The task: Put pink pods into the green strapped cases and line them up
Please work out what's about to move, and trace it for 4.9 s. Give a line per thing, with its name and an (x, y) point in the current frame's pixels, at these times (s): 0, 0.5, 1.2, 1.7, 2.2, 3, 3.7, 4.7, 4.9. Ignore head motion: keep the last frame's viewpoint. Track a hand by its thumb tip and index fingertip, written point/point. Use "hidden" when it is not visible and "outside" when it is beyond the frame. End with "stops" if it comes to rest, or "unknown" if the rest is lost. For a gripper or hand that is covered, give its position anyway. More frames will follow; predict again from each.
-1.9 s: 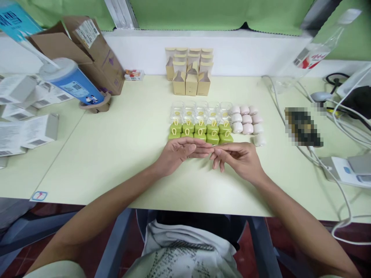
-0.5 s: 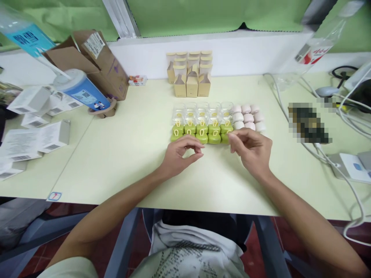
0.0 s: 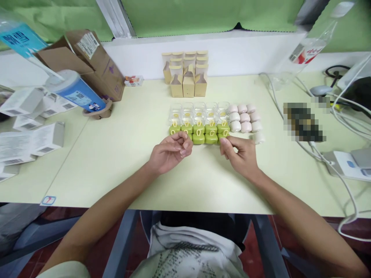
left hand: (183, 149)/(184, 140) (204, 169)/(204, 164) (205, 169)/(204, 171) (206, 175)/(181, 170) (194, 153)/(182, 161) (178, 134)/(178, 127) (174, 129)/(175, 130) (185, 149)/(183, 136) (184, 150)/(182, 135)
right hand: (222, 139)/(225, 156) (209, 157)/(205, 159) (221, 147)/(222, 153) (283, 106)/(287, 128) (272, 113)/(279, 129) unknown

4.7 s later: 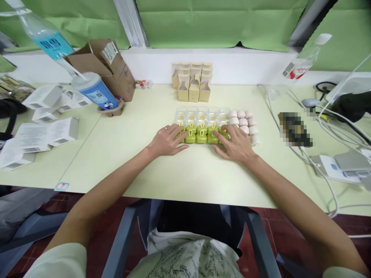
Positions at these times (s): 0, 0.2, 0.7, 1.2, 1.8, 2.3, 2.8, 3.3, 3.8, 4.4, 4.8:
green strapped case: hidden hidden hidden hidden (190, 140) (195, 151) (195, 154) (196, 156) (207, 151) (207, 153) (206, 155)
pale pink pod: (255, 140) (255, 140) (255, 140) (255, 140) (255, 140) (231, 137) (205, 152) (204, 155) stops
left hand: (189, 147)/(188, 135) (188, 147)/(187, 134) (189, 145)/(189, 138) (191, 145)/(190, 135) (195, 150)/(195, 129) (204, 160)/(198, 144) (205, 160)/(202, 146) (207, 166)/(203, 146) (207, 166)/(206, 146) (205, 158)/(205, 150) (204, 160)/(205, 151)
right hand: (213, 145)/(211, 132) (212, 146)/(211, 133) (212, 144)/(209, 136) (211, 146)/(210, 134) (248, 136)/(261, 132) (234, 138)/(231, 130) (207, 160)/(208, 147) (205, 161)/(205, 149) (204, 161)/(203, 146) (208, 157)/(206, 153) (208, 157)/(207, 156)

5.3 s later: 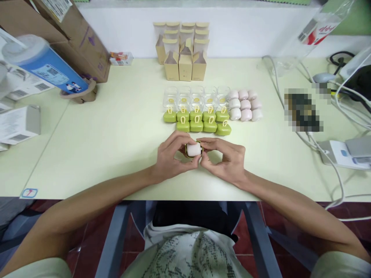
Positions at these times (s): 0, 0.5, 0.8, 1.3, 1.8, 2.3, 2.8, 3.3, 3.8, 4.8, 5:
green strapped case: (199, 149) (203, 142) (215, 131) (229, 119) (205, 112) (168, 115) stops
green strapped case: (170, 117) (170, 117) (170, 117) (169, 116) (169, 144) (170, 145) (170, 145) (170, 146) (182, 149) (188, 136) (188, 136)
pale pink pod: (193, 150) (194, 140) (206, 131) (220, 122) (197, 114) hidden hidden hidden hidden hidden hidden
pale pink pod: (257, 114) (257, 114) (257, 114) (257, 114) (257, 114) (257, 114) (257, 114) (257, 114) (284, 95) (203, 136) (201, 138)
left hand: (199, 154)/(198, 145) (196, 149)/(200, 129) (193, 152)/(198, 137) (166, 122)/(170, 113) (168, 138)/(169, 128) (157, 122)/(160, 112) (162, 122)/(161, 110) (177, 158)/(172, 139) (190, 156)/(193, 143) (192, 149)/(192, 126) (192, 151)/(191, 127)
right hand: (204, 152)/(200, 150) (200, 152)/(200, 132) (208, 143)/(213, 123) (224, 130)/(232, 107) (200, 121)/(198, 101) (172, 118)/(164, 111) (168, 112)/(165, 103) (263, 107)/(268, 96) (264, 104)/(275, 92) (206, 144)/(205, 128) (205, 144)/(202, 130)

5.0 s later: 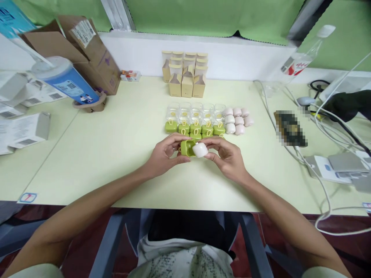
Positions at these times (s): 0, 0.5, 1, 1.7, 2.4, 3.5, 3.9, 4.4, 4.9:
green strapped case: (188, 148) (189, 152) (189, 154) (189, 152) (191, 152) (190, 148) (190, 152) (189, 151) (189, 156)
left hand: (191, 161)/(191, 140) (193, 167)/(195, 145) (195, 169)/(194, 147) (197, 164)/(190, 148) (198, 163)/(196, 147) (195, 160)/(196, 140) (197, 164)/(198, 143) (198, 164)/(195, 144) (200, 165)/(194, 144)
right hand: (203, 155)/(201, 143) (203, 156)/(200, 146) (202, 157)/(193, 144) (198, 157)/(192, 140) (196, 157)/(193, 145) (206, 151)/(202, 140) (204, 152)/(198, 143) (203, 150)/(197, 140) (199, 153)/(193, 146)

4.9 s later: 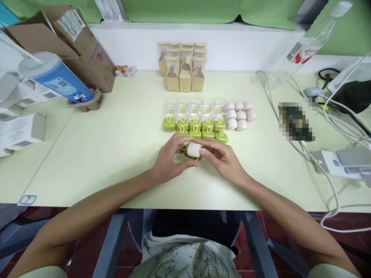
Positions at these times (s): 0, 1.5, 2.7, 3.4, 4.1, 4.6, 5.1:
green strapped case: (189, 154) (200, 146) (166, 139) (170, 135) (169, 135) hidden hidden
left hand: (200, 164)/(193, 142) (194, 155)/(197, 136) (169, 147)/(169, 134) (170, 140)/(171, 132) (171, 142)/(166, 127) (194, 143)/(191, 122) (190, 138)/(189, 128)
right hand: (198, 151)/(192, 143) (197, 153)/(197, 135) (208, 152)/(204, 139) (211, 152)/(200, 149) (221, 134)/(217, 129) (204, 141)/(210, 121) (204, 141)/(207, 125)

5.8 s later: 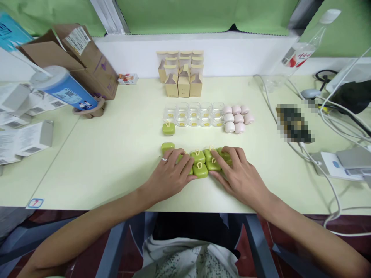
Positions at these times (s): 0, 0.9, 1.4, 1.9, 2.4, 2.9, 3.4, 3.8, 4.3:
green strapped case: (168, 148) (167, 140) stops
green strapped case: (184, 157) (183, 159) (183, 159) (183, 159) (183, 159) (183, 159) (183, 159) (181, 162) (175, 131)
pale pink pod: (229, 127) (229, 127) (229, 127) (230, 129) (230, 128) (230, 128) (235, 119) (234, 121) (205, 119)
left hand: (196, 175)/(194, 160) (167, 146)/(168, 136) (166, 147)/(162, 134) (167, 157)/(178, 152) (169, 147)/(168, 138) (168, 147)/(167, 135) (171, 160)/(191, 155) (172, 160)/(188, 155) (179, 145)/(174, 123)
right hand: (210, 171)/(211, 151) (238, 124)/(232, 123) (235, 127)/(232, 121) (231, 132)/(228, 124) (231, 132)/(228, 125) (231, 133)/(228, 124) (235, 127)/(237, 114) (231, 129)/(236, 115) (204, 133)/(208, 112)

